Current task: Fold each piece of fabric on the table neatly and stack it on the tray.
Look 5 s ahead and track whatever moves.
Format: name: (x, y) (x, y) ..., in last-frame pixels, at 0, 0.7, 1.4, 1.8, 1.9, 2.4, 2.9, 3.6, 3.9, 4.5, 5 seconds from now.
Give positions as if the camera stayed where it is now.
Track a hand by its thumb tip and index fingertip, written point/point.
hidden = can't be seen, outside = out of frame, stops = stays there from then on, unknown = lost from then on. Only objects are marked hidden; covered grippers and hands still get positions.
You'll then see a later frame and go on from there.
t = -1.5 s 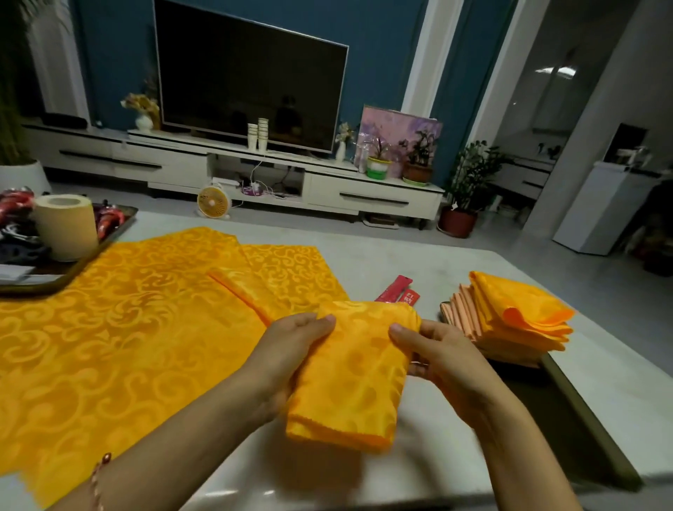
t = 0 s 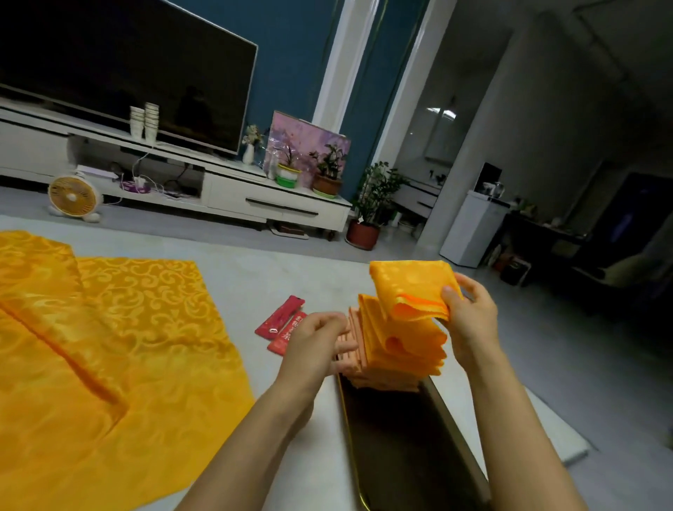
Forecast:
yellow patterned cloth: (413, 287) (382, 325) (384, 315) stops
yellow patterned cloth: (47, 353) (47, 353) (47, 353) (47, 353) (47, 353) outside outside (52, 430) (31, 448) outside outside
left hand: (341, 313)/(349, 312) (321, 321)/(328, 322) (231, 346)/(228, 333) outside outside outside outside outside outside outside unknown
right hand: (444, 288)/(450, 275) (350, 331)/(372, 313) (292, 331)/(297, 310) (112, 414)/(129, 370) (79, 433)/(105, 387) (23, 399)/(44, 379) (126, 401)/(121, 369) (217, 386)/(212, 360) (224, 387)/(221, 371) (205, 405)/(210, 412) (257, 467)/(257, 418)

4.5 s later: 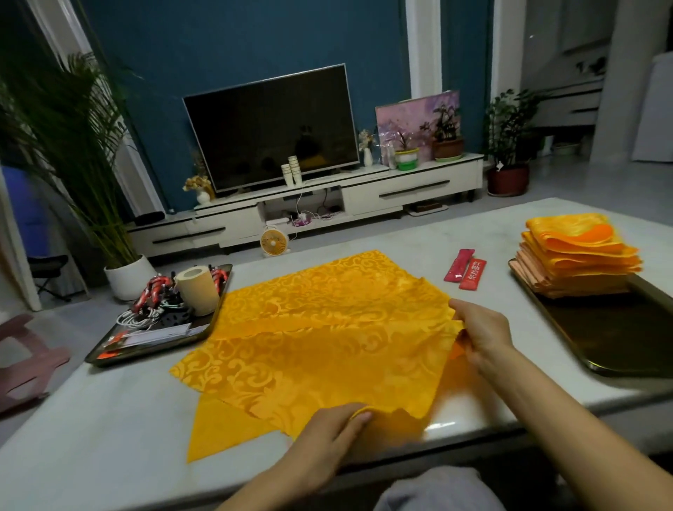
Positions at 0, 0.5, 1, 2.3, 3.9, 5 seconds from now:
yellow patterned cloth: (336, 363) (363, 397) (339, 406) (342, 390) (328, 388) hidden
left hand: (375, 410)/(378, 424) (305, 444)/(306, 463) (213, 422)/(217, 427) (193, 377)/(188, 388) (176, 392)/(171, 410) unknown
right hand: (443, 307)/(448, 308) (491, 327)/(479, 306) (412, 289)/(396, 286) (301, 313)/(301, 314) (287, 328)/(284, 319) (302, 350)/(304, 334)

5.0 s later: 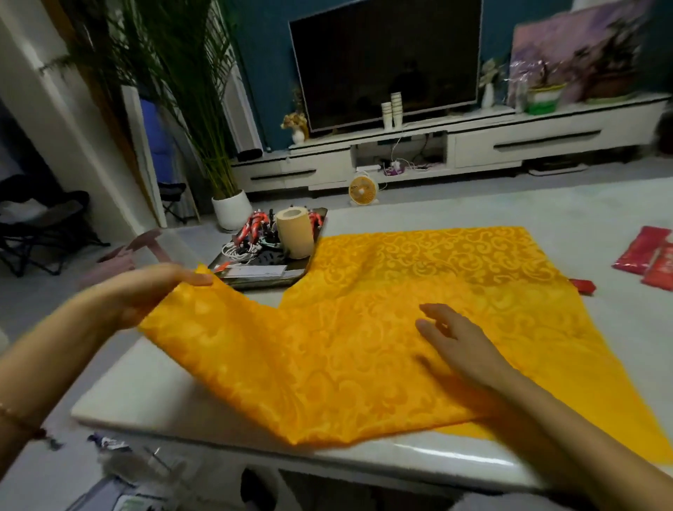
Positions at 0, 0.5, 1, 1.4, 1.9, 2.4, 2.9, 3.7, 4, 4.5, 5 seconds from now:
yellow patterned cloth: hidden (441, 370) (429, 352) (427, 349) (419, 343) (428, 335) (404, 359) (409, 346) (404, 351) (413, 368) (401, 378)
right hand: (413, 324)/(414, 305) (484, 281)/(476, 302) (471, 339)/(498, 337) (476, 317)/(480, 314) (485, 341)/(491, 303) (398, 368)/(389, 336) (433, 395)/(430, 342) (407, 428)/(400, 367) (460, 394)/(435, 373) (468, 337)/(471, 338) (452, 332)/(475, 326)

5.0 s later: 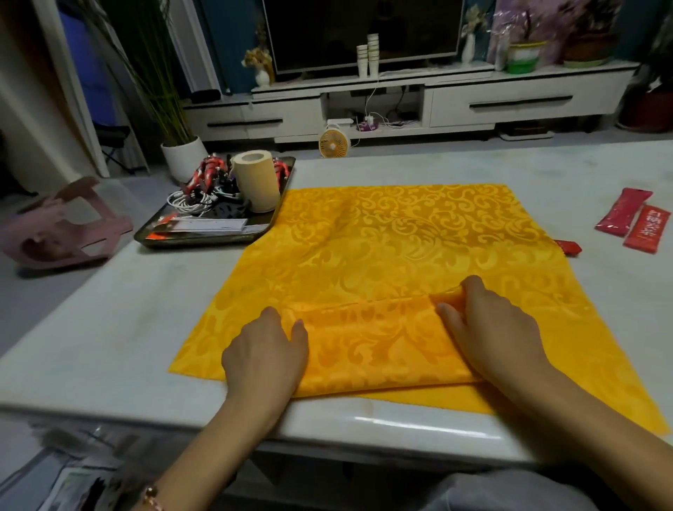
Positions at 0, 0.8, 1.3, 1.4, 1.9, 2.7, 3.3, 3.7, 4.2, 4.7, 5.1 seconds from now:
yellow patterned cloth: (379, 346) (373, 327) (432, 297) (442, 294) (476, 314) (508, 304) (467, 323) (462, 323) (552, 293) outside outside
left hand: (294, 308)/(277, 327) (311, 281)/(296, 289) (366, 180)/(375, 177) (341, 153)/(369, 180) (434, 250)/(446, 260) (457, 232)/(452, 251) (441, 313)/(431, 291) (437, 322)/(409, 278) (500, 321)/(503, 253) outside outside
right hand: (437, 295)/(461, 289) (408, 287)/(414, 281) (422, 267)/(404, 252) (437, 250)/(417, 233) (485, 258)/(479, 271) (553, 217)/(549, 258) (485, 290)/(484, 304) (494, 299)/(506, 266) (575, 300)/(561, 261) outside outside

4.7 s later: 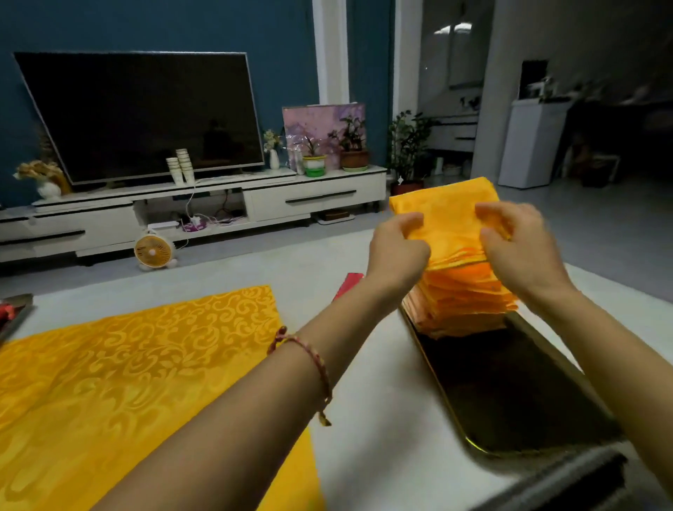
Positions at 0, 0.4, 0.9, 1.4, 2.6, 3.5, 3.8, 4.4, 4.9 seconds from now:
yellow patterned cloth: (449, 221) (446, 277) (443, 254) stops
yellow patterned cloth: (131, 385) (131, 385) (131, 385) (131, 385) (214, 502) (233, 465) (238, 471) (253, 487) (261, 478)
left hand: (414, 255)/(417, 216) (431, 287)/(425, 269) (393, 262)/(387, 246) outside outside (6, 445)/(4, 427) outside outside (6, 461)/outside
right hand: (485, 227)/(473, 201) (465, 280)/(466, 267) (484, 225)/(483, 215) outside/(185, 477) outside (199, 356)/(211, 345) (215, 361)/(226, 355) (226, 376)/(243, 375) (253, 364)/(245, 351)

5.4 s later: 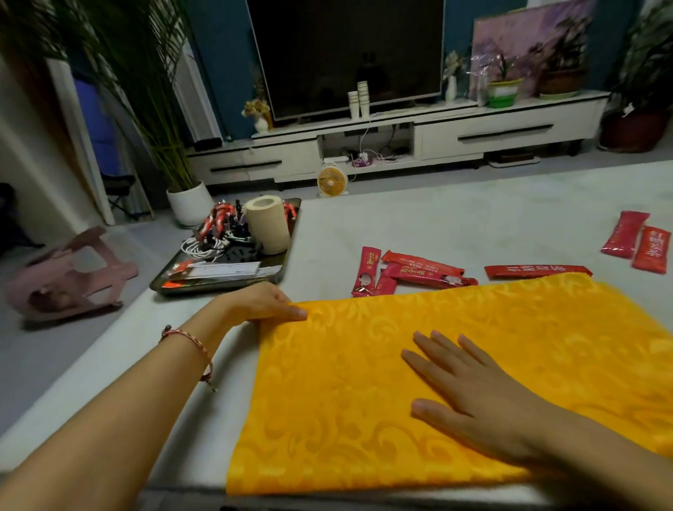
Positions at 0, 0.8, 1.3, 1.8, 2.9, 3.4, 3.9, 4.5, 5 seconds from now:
yellow patterned cloth: (442, 379) (445, 381) (444, 381) (444, 376) (615, 380) (628, 363) (628, 371) (624, 374) (581, 375)
left hand: (305, 312)/(290, 319) (300, 304)/(296, 313) (289, 315)/(276, 331) (272, 342)/(270, 349) outside/(669, 322) (643, 454)/(614, 355) outside/(628, 394) (643, 468)/(592, 379) (474, 330)/(463, 296)
right hand: (413, 406)/(396, 339) (419, 409)/(414, 331) (429, 408)/(415, 333) (431, 404)/(418, 333) outside/(619, 307) outside outside (627, 428)/(594, 363) (649, 430)/(611, 358)

